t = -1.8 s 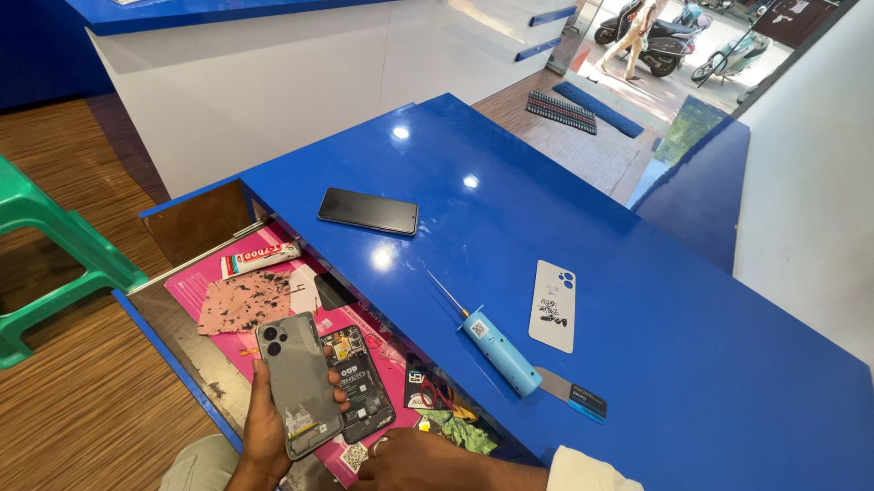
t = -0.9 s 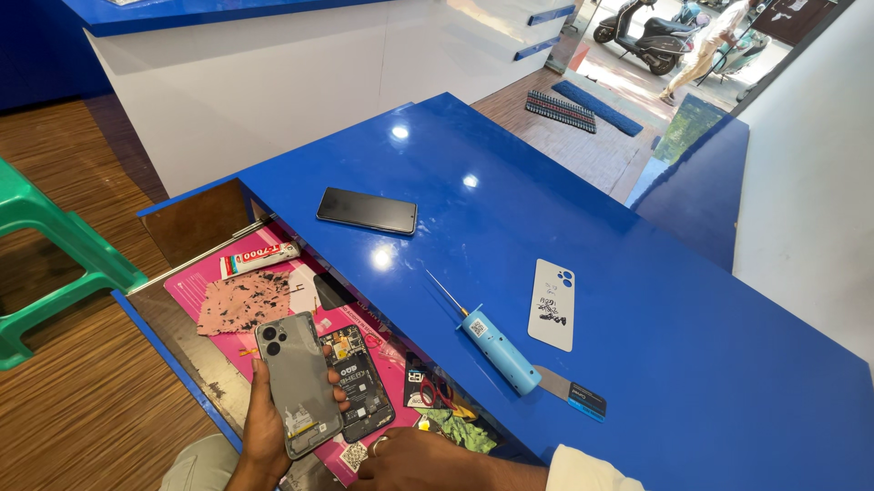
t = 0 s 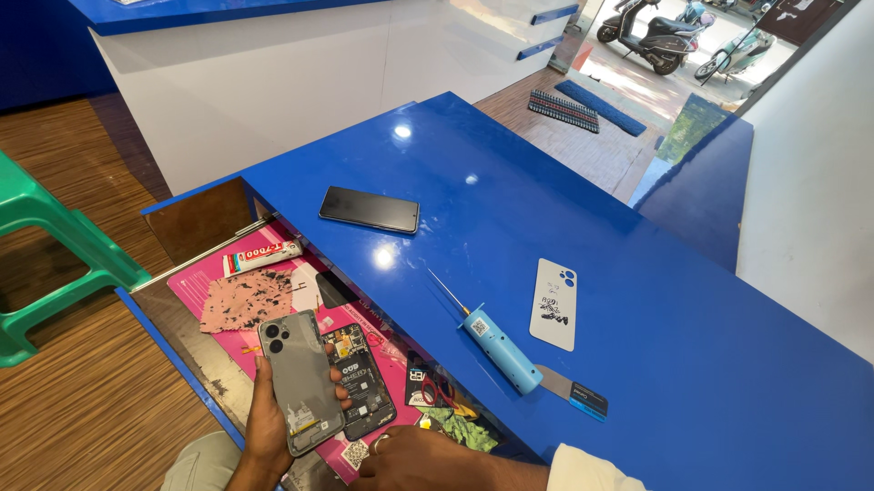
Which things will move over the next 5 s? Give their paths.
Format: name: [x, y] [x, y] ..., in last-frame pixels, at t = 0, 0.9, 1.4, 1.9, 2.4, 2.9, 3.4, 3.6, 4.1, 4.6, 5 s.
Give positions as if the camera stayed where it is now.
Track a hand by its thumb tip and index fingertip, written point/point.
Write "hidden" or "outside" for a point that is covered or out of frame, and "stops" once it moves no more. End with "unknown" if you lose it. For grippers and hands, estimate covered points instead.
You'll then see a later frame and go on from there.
grey smartphone body with exposed battery: [300, 385] [325, 403] [333, 396] [333, 397] [340, 412] [343, 403] [348, 409] [345, 411] [330, 398] [333, 411] [336, 411]
translucent phone back cover with black camera rings: [300, 382] [326, 400] [332, 393] [332, 394] [340, 409] [344, 399] [348, 406] [345, 408] [329, 395] [334, 408] [337, 408]
left hand: [256, 355]/[328, 347] [280, 370]/[364, 371] [293, 366]/[359, 367] [290, 365]/[357, 367] [321, 380]/[372, 386] [324, 375]/[367, 373] [337, 386]/[366, 389] [336, 392]/[361, 380] [283, 369]/[351, 361] [290, 373]/[352, 362] [297, 371]/[354, 361]
right hand: outside/[363, 489] [364, 403]/[367, 347] [362, 412]/[363, 358] [361, 417]/[358, 361] [365, 413]/[370, 337] [369, 408]/[371, 330] [365, 407]/[373, 330] [363, 406]/[374, 329] [354, 405]/[374, 319] [352, 410]/[369, 328] [354, 412]/[370, 330]

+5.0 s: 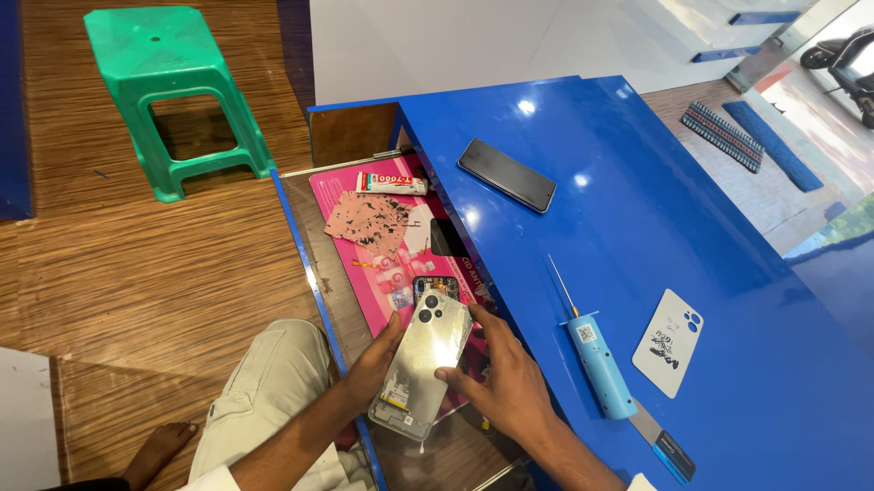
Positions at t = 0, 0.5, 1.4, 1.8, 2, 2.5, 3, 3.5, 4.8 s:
grey smartphone body with exposed battery: [421, 366] [423, 368] [428, 364] [430, 376] [427, 371] [391, 332] [399, 329] [394, 332] [399, 302]
translucent phone back cover with black camera rings: [421, 363] [424, 366] [430, 363] [434, 380] [431, 380] [536, 269] [520, 280] stops
light blue electric glue remover tool: [601, 367] [601, 367] [601, 367] [601, 367] [601, 367] [601, 367] [601, 367] hidden [499, 410]
left hand: [393, 314]/[445, 324] [418, 341]/[438, 350] [427, 351]/[442, 357] [433, 358]/[454, 367] [423, 346]/[455, 358] [345, 296]/[414, 304] [360, 293]/[422, 300] [354, 296]/[418, 308] [357, 268]/[420, 276]
right hand: [440, 375]/[476, 303] [441, 379]/[474, 310] [447, 363]/[469, 305] [467, 356]/[472, 343] [472, 360]/[474, 351] [566, 317]/[576, 316] [517, 328]/[516, 324] [549, 314]/[563, 300] [499, 367]/[481, 356]

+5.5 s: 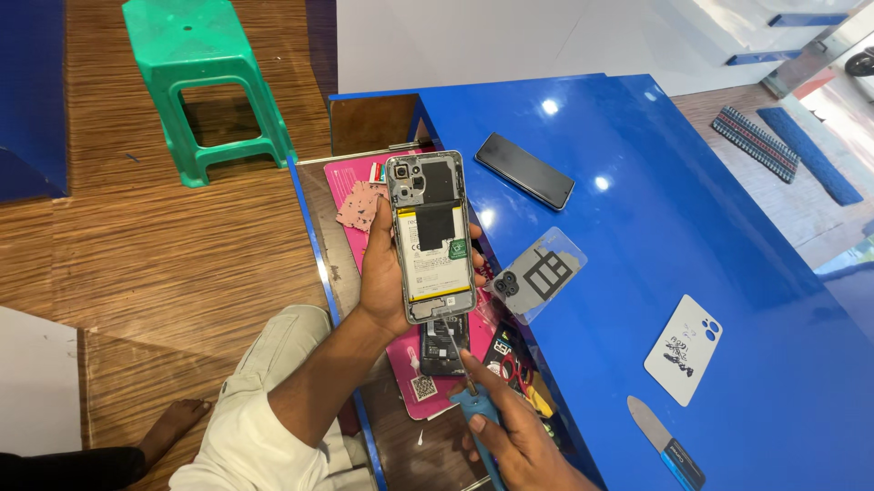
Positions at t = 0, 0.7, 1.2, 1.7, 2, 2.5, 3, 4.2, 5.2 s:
grey smartphone body with exposed battery: [432, 237] [450, 260] [446, 263] [427, 256] [425, 260] [412, 250] [423, 261] [424, 277] [429, 277]
light blue electric glue remover tool: [483, 426] [459, 436] [453, 443] [445, 446] [445, 447] [456, 460] [450, 451] stops
left hand: [375, 199]/[462, 208] [414, 207]/[488, 234] [402, 212]/[477, 235] [367, 222]/[455, 225] [360, 232]/[451, 230] [340, 227]/[436, 211] [347, 238]/[467, 241] [344, 255]/[471, 250] [349, 261]/[473, 256]
right hand: [468, 418]/[464, 363] [464, 431]/[444, 380] [461, 436]/[441, 377] [451, 444]/[440, 382] [450, 443]/[441, 383] [457, 456]/[447, 389] [462, 446]/[448, 380] [453, 444]/[451, 382] [451, 440]/[448, 380]

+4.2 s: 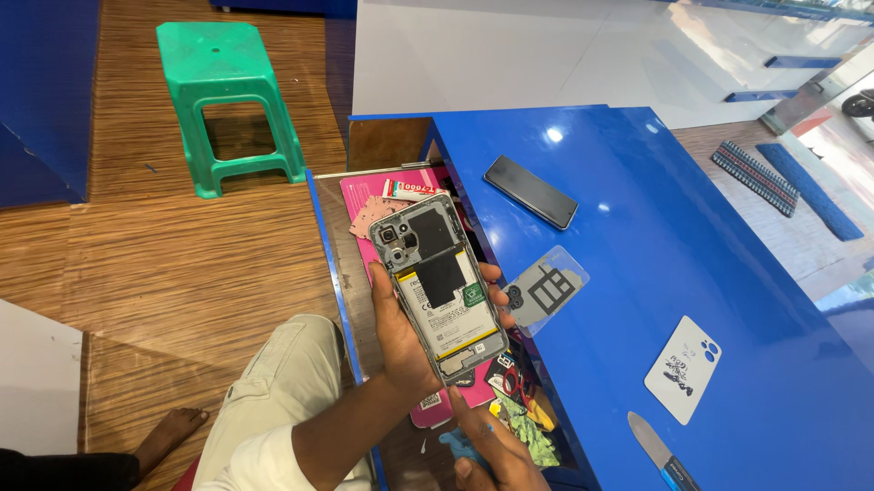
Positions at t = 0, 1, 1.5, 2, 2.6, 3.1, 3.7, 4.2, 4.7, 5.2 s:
grey smartphone body with exposed battery: [440, 289] [443, 290] [442, 291] [446, 297] [456, 308] [462, 312] [463, 315] [465, 316] [450, 303] [396, 286]
light blue electric glue remover tool: [464, 449] [465, 447] [465, 442] [467, 440] [469, 439] [470, 441] [470, 442] [471, 442] [502, 437] [492, 435]
left hand: [365, 266]/[485, 266] [368, 272]/[486, 272] [370, 277]/[485, 275] [380, 285]/[477, 272] [389, 291]/[488, 281] [393, 296]/[495, 287] [395, 299]/[497, 286] [397, 300]/[500, 289] [379, 276]/[495, 282] [397, 289]/[432, 250]
right hand: [458, 458]/[458, 397] [456, 454]/[454, 394] [453, 455]/[454, 393] [454, 451]/[454, 389] [457, 452]/[455, 390] [460, 453]/[460, 390] [459, 452]/[458, 388] [462, 452]/[461, 388] [489, 438]/[509, 380] [481, 433]/[488, 373]

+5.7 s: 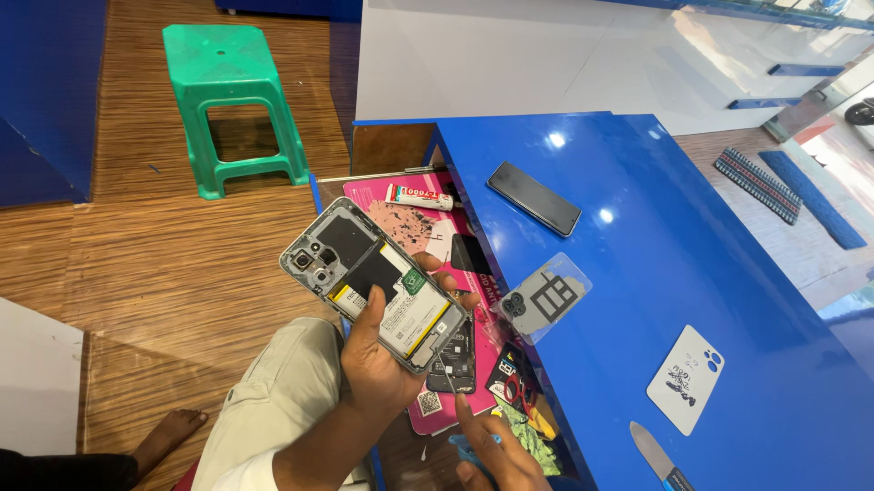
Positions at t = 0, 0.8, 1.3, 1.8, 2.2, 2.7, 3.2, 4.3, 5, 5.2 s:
grey smartphone body with exposed battery: [374, 285] [382, 284] [358, 286] [389, 298] [391, 299] [393, 303] stops
light blue electric glue remover tool: [472, 454] [468, 457] [478, 460] [416, 471] [413, 463] [412, 454] stops
left hand: [371, 289]/[431, 263] [361, 285]/[431, 259] [408, 303]/[372, 231] [415, 303]/[408, 263] [417, 306]/[409, 266] [418, 310]/[412, 271] stops
right hand: [461, 464]/[461, 404] [454, 470]/[449, 408] [473, 458]/[483, 389] [419, 426]/[441, 378] [419, 418]/[442, 373] [421, 411]/[445, 368] [425, 404]/[455, 361] stops

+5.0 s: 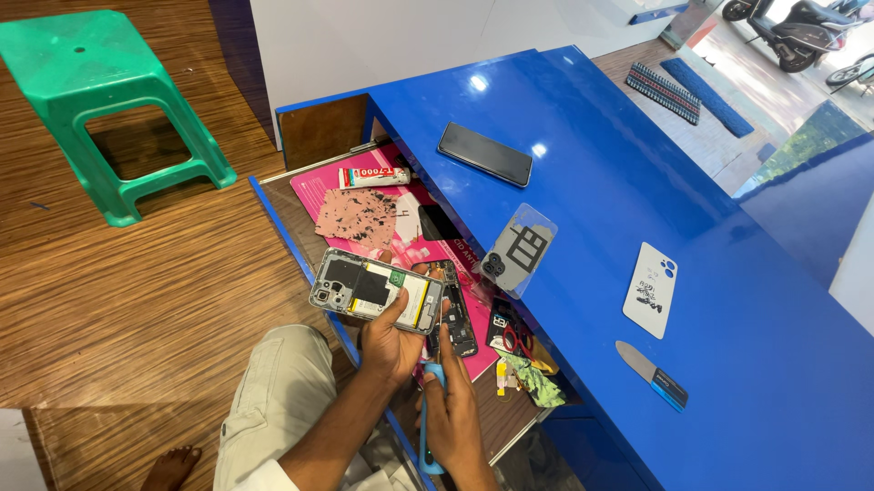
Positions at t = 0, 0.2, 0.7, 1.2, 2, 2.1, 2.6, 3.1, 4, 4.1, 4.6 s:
grey smartphone body with exposed battery: [377, 291] [377, 292] [378, 291] [385, 292] [435, 306] [438, 313] [442, 324] stops
light blue electric glue remover tool: [430, 416] [431, 417] [432, 417] [443, 417] [497, 436] [500, 439] [521, 446] [508, 490] [509, 472] [508, 471] [511, 489]
left hand: [403, 291]/[388, 254] [402, 291]/[387, 254] [404, 291]/[389, 254] [408, 293]/[401, 257] [435, 308]/[430, 295] [440, 315]/[433, 293] [437, 318]/[421, 290] [414, 442]/[418, 438] [395, 376]/[426, 365] [409, 408]/[445, 393] [413, 413]/[399, 410]
right hand: [430, 378]/[444, 328] [431, 380]/[445, 328] [432, 379]/[447, 327] [436, 375]/[448, 326] [496, 396]/[508, 347] [498, 395]/[511, 351] [506, 420]/[502, 365] outside/[468, 445] [503, 485]/[472, 416] [502, 485]/[470, 416] outside/[475, 428]

